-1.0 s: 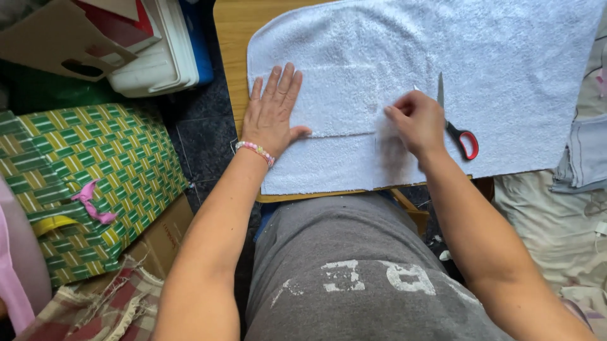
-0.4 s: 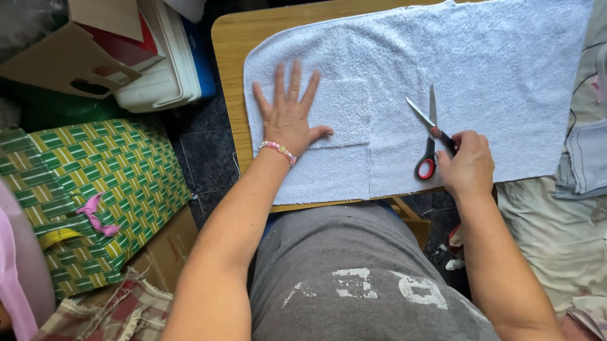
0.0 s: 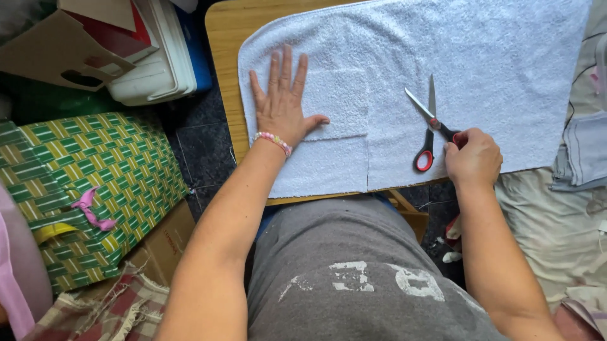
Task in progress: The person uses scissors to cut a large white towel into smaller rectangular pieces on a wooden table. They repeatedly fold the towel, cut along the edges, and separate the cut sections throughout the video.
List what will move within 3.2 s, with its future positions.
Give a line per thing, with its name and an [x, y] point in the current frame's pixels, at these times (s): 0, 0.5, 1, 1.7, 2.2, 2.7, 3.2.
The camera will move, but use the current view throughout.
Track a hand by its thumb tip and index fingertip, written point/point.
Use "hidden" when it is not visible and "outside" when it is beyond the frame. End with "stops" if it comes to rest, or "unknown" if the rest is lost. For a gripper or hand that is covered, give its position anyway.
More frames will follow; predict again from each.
scissors with red and black handles: [434, 124] [429, 159] [388, 191] [381, 193] [372, 175] [372, 166] [370, 162]
left hand: [330, 120]/[304, 56] [348, 166]/[363, 118] [348, 182]/[366, 131] [348, 183]/[358, 128] stops
right hand: [449, 144]/[457, 141] [422, 180]/[419, 175] [400, 219]/[382, 212] [386, 219]/[384, 221] [369, 198]/[369, 202] [366, 189]/[370, 195] [365, 182]/[367, 191]

